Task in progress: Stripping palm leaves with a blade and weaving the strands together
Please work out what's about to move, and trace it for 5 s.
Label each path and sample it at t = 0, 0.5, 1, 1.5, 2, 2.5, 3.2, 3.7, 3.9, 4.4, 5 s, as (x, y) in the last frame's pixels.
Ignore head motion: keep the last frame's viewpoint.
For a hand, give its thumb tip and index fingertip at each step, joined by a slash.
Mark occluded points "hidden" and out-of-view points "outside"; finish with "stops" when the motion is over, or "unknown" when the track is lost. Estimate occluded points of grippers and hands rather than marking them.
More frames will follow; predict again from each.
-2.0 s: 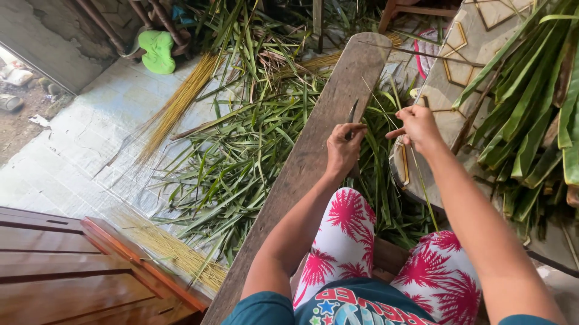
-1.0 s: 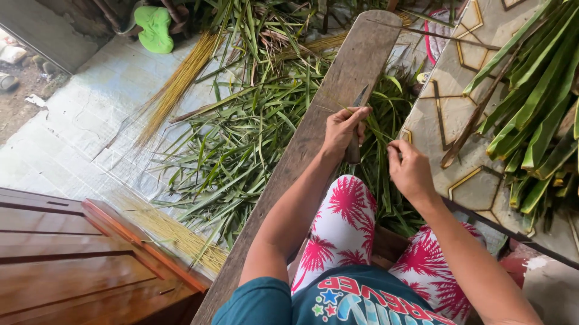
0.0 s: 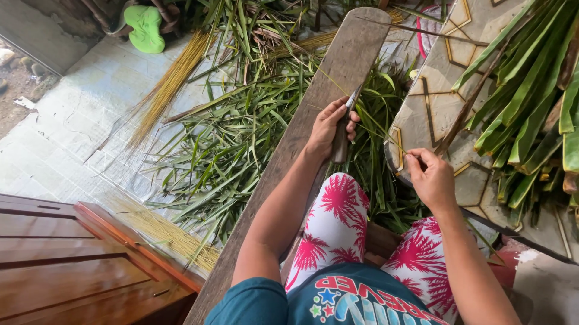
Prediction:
small knife with wooden handle: (345, 123) (336, 128) (311, 126) (285, 120) (282, 118) (285, 116) (315, 121) (317, 121) (320, 123) (306, 121) (320, 124)
thin palm leaf rib: (364, 125) (354, 106) (330, 102) (335, 122) (335, 125) (335, 126) (337, 96) (340, 101) stops
left hand: (344, 106)/(349, 97) (340, 108)/(345, 100) (321, 105)/(325, 98) (287, 98)/(290, 90) (279, 96)/(280, 88) (279, 95)/(279, 89) (322, 102)/(326, 94) (326, 104)/(331, 95) (329, 105)/(334, 97) (313, 99)/(316, 91) (331, 105)/(333, 99)
right hand: (408, 158)/(406, 156) (407, 160)/(405, 158) (401, 164)/(398, 161) (399, 167)/(394, 167) (399, 166)/(394, 167) (399, 168)/(394, 167) (401, 146)/(401, 142) (397, 147)/(397, 141) (396, 147)/(396, 141) (396, 149)/(395, 143) (402, 147)/(400, 143)

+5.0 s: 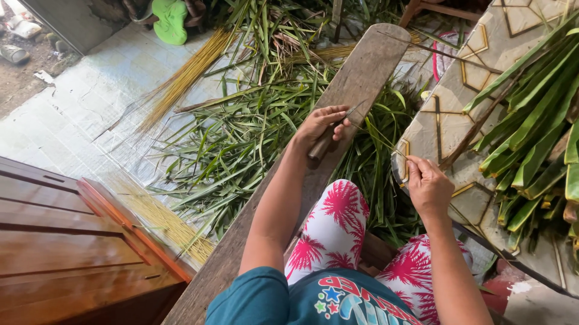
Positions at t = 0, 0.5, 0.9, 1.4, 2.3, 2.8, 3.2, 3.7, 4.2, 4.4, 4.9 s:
small knife with wooden handle: (332, 130) (336, 129) (336, 127) (334, 125) (307, 120) (271, 114) (297, 121) (288, 116) (273, 115) (309, 127) (324, 129)
thin palm leaf rib: (355, 112) (356, 115) (354, 116) (352, 116) (340, 117) (343, 120) (338, 112) (338, 120) (339, 117) (344, 111) (347, 109)
left hand: (345, 113)/(347, 108) (349, 113)/(353, 111) (348, 112)/(350, 111) (344, 110)/(346, 110) (314, 101)/(315, 100) (274, 98)/(276, 97) (304, 102)/(308, 100) (293, 98)/(295, 93) (271, 97)/(270, 91) (317, 105)/(322, 100) (335, 111)/(340, 105)

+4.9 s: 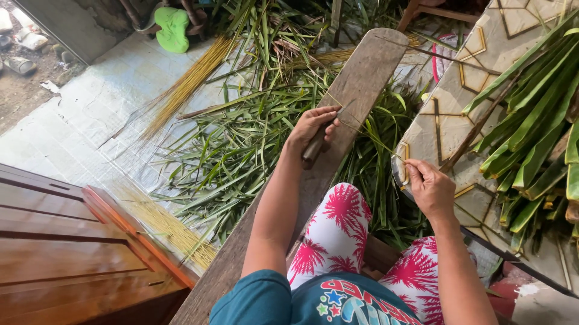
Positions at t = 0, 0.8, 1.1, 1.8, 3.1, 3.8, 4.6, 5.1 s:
small knife with wooden handle: (325, 132) (343, 139) (326, 132) (344, 137) (329, 128) (319, 129) (344, 131) (341, 129)
thin palm leaf rib: (347, 111) (358, 118) (351, 115) (356, 114) (351, 121) (352, 112) stops
left hand: (335, 114)/(340, 108) (354, 125)/(360, 120) (338, 114)/(342, 110) (355, 120)/(359, 118) (337, 111)/(339, 107) (325, 107)/(329, 102) (350, 119)/(356, 112) (348, 118)/(353, 111)

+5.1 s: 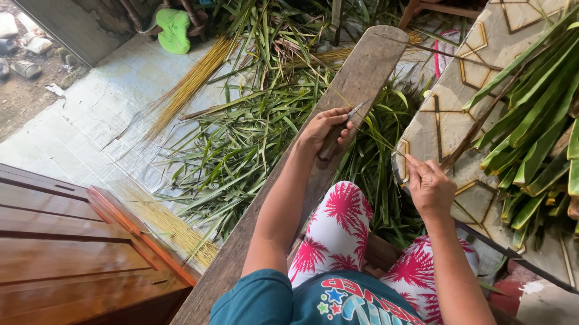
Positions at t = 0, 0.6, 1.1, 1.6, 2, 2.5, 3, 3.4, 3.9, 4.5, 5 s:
small knife with wooden handle: (339, 127) (290, 108) (339, 131) (330, 123) (309, 117) (322, 128) (331, 128) (305, 121) (327, 136) (334, 128) (335, 136)
thin palm leaf rib: (354, 108) (348, 125) (352, 108) (349, 112) (345, 117) (350, 108) (351, 110) (346, 117) (352, 108) (349, 107) (344, 109)
left hand: (346, 117)/(351, 110) (294, 99)/(295, 91) (345, 116)/(351, 108) (337, 111)/(342, 106) (313, 102)/(318, 96) (324, 106)/(329, 99) (337, 114)/(344, 107) (308, 103)/(312, 93) (335, 113)/(340, 109) (344, 114)/(349, 108) (340, 120)/(345, 112)

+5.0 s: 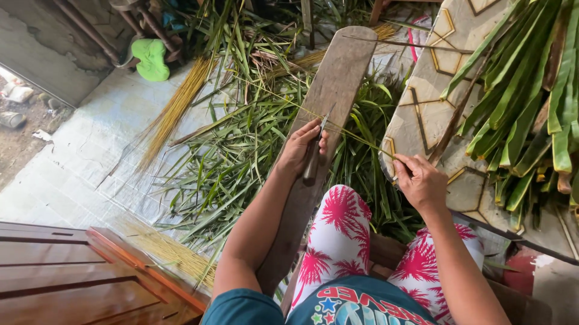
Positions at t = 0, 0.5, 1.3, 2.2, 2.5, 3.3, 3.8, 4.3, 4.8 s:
thin palm leaf rib: (321, 117) (324, 117) (329, 112) (324, 120) (324, 124) (332, 123) (315, 110) (316, 110) (320, 117)
left hand: (319, 129)/(322, 120) (326, 131)/(330, 122) (331, 138)/(337, 132) (324, 139)/(330, 135) (323, 137)/(328, 133) (317, 128)/(321, 122) (322, 133)/(326, 127) stops
right hand: (393, 161)/(395, 156) (396, 161)/(395, 156) (370, 202)/(368, 199) (366, 207)/(364, 203) (373, 214)/(371, 210) (391, 215)/(386, 212) (366, 186)/(364, 182) (367, 195)/(363, 191) (375, 209)/(372, 204)

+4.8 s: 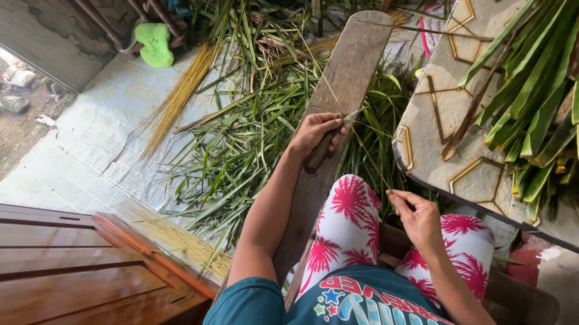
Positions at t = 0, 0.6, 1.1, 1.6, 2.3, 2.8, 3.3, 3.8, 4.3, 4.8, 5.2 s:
small knife with wooden handle: (329, 135) (317, 126) (323, 132) (320, 131) (314, 127) (322, 132) (321, 131) (316, 126) (321, 131) (321, 131) (316, 130)
thin palm leaf rib: (337, 102) (345, 119) (326, 95) (328, 98) (336, 120) (325, 91) (329, 100) (337, 117) (325, 88) (326, 96) (330, 107)
left hand: (341, 120)/(343, 117) (323, 110)/(329, 103) (332, 118)/(337, 112) (330, 116)/(335, 110) (317, 109)/(322, 102) (331, 118)/(334, 112) (329, 115)/(333, 110) stops
right hand: (392, 197)/(389, 192) (410, 217)/(409, 207) (380, 174)/(380, 168) (379, 187)/(378, 181) (399, 217)/(393, 210) (378, 174)/(373, 171) (381, 190)/(376, 186) (395, 209)/(387, 207) (373, 170)/(366, 170) (374, 176)/(366, 176) (386, 194)/(378, 193)

